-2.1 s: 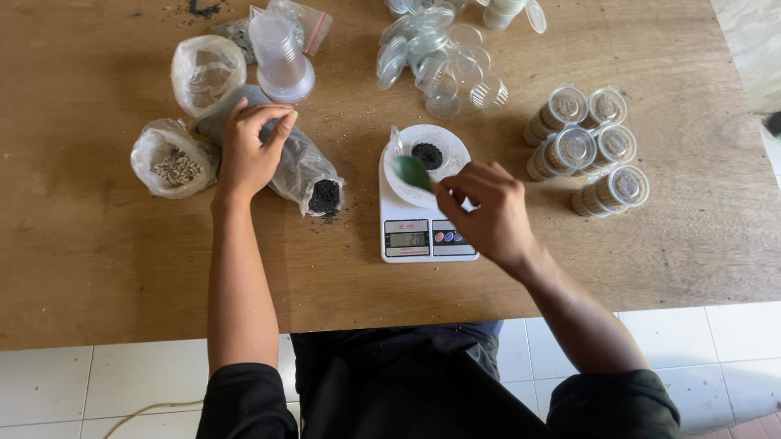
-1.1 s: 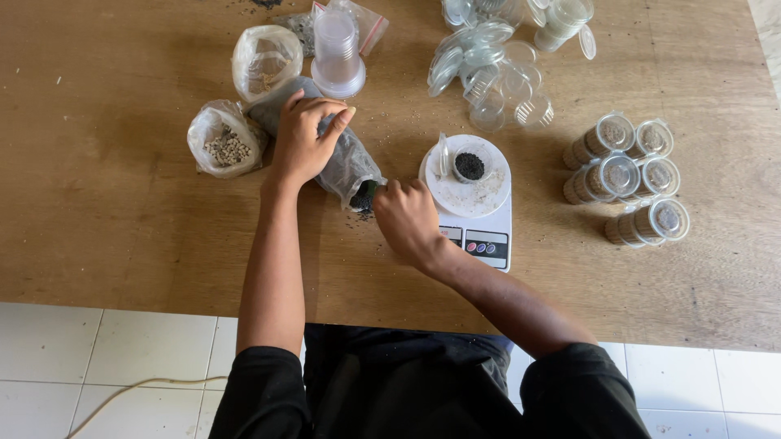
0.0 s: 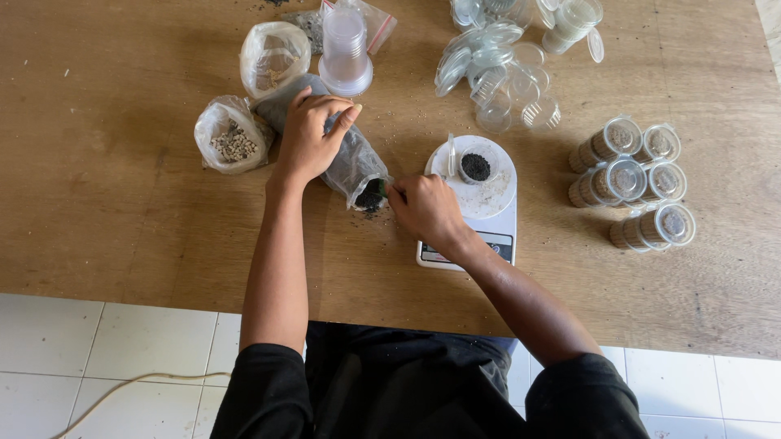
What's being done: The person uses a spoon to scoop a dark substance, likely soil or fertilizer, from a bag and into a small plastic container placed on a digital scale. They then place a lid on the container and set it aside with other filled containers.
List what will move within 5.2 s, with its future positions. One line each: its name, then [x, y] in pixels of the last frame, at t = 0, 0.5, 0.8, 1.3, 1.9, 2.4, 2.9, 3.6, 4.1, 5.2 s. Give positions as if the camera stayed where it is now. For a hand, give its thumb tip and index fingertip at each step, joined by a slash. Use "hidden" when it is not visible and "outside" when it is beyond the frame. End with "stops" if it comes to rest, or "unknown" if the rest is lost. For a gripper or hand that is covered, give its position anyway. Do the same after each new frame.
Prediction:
green plastic spoon: [382, 188] [383, 188] [384, 190] [399, 201] [499, 166] [502, 166] [501, 160] [516, 150] [494, 167] [417, 220]
right hand: [392, 190]/[399, 206] [394, 189]/[400, 206] [393, 193]/[403, 211] [424, 207]/[426, 218] [524, 176]/[524, 188] [521, 171]/[520, 180] [518, 164]/[521, 170] [536, 155]/[537, 172] [511, 168]/[519, 175] [437, 227]/[442, 236]

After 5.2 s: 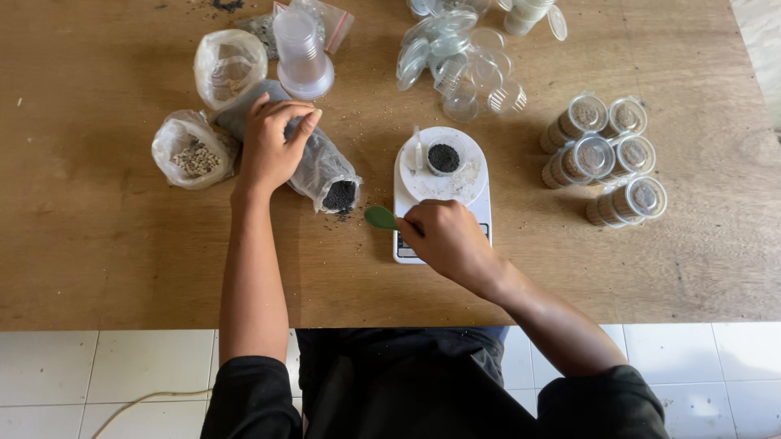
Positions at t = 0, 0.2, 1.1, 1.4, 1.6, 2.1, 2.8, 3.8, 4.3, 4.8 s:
green plastic spoon: [384, 218] [365, 209] [332, 199] [341, 192] [343, 193] [355, 197] [453, 180] [453, 157] [460, 148] [463, 143]
right hand: [404, 223]/[412, 231] [380, 211]/[391, 225] [337, 192]/[352, 210] [349, 195]/[358, 205] [353, 195]/[365, 208] [375, 200]/[381, 209] [474, 187]/[475, 196] [474, 155]/[476, 161] [477, 148]/[480, 152] [479, 143]/[487, 153]

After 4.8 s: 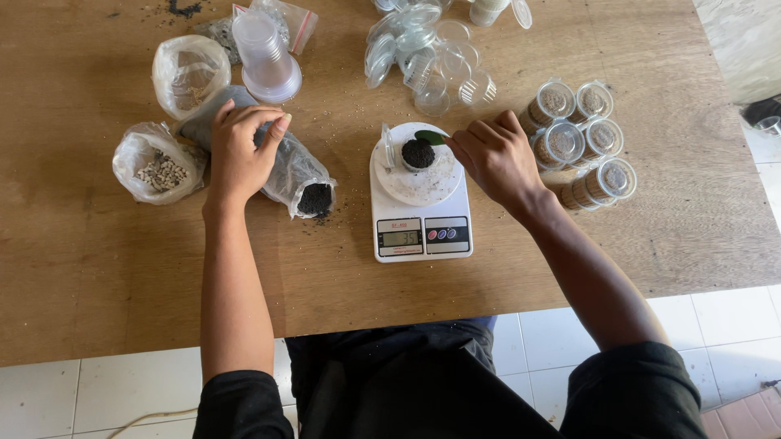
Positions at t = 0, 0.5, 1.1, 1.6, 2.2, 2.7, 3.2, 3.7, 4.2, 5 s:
green plastic spoon: [434, 138] [437, 133] [438, 145] [437, 142] [386, 212] [330, 202] [313, 195] [317, 195] [310, 204] [324, 200]
right hand: [451, 137]/[460, 146] [456, 133]/[464, 142] [456, 144]/[458, 150] [459, 143]/[461, 153] [407, 206]/[409, 211] [351, 209]/[353, 212] [318, 198]/[329, 211] [332, 198]/[339, 206] [318, 192]/[331, 208] [339, 199]/[345, 208]

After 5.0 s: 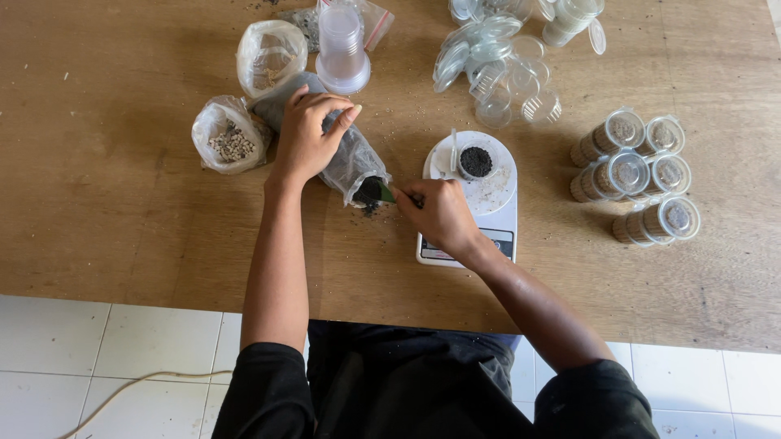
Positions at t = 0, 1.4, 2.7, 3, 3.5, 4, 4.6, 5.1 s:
green plastic spoon: [382, 193] [494, 163] [511, 147] [519, 144] [505, 162] [511, 166] [465, 193] [381, 194]
right hand: [397, 194]/[401, 203] [513, 167]/[512, 172] [527, 151]/[531, 164] [535, 149]/[536, 165] [526, 166]/[524, 176] [533, 167]/[531, 176] [482, 200]/[488, 203] [403, 207]/[398, 212]

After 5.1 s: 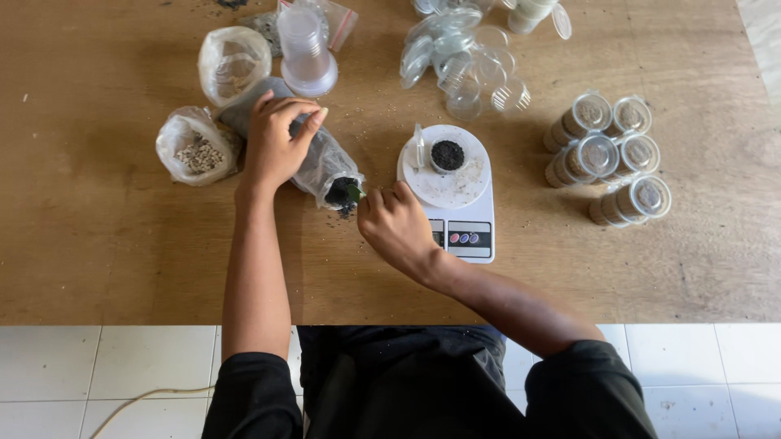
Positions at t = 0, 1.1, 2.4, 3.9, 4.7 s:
small clear lidded cup of black granules: [447, 156] [447, 156] [455, 153] [451, 142] [450, 133]
left hand: [326, 114]/[320, 112] [354, 116]/[348, 112] [475, 158]/[463, 138] [458, 118]/[463, 127] [461, 120]/[463, 107]
right hand: [376, 204]/[372, 209] [432, 174]/[433, 183] [474, 155]/[470, 146] [467, 124]/[461, 123] [464, 113]/[459, 114]

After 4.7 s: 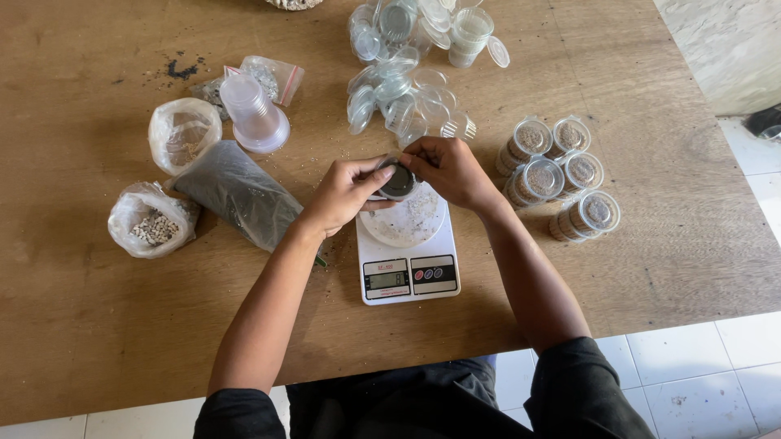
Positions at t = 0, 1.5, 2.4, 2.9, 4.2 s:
small clear lidded cup of black granules: [394, 179] [394, 171] [391, 177] [387, 168] [410, 181]
left hand: [397, 169]/[401, 155] [400, 193]/[406, 145] [381, 162]/[392, 153] [373, 150]/[381, 143] [405, 157]/[408, 159]
right hand: [404, 160]/[400, 160] [406, 171]/[400, 152] [404, 163]/[395, 158] [385, 178]/[390, 134] [473, 183]/[472, 153]

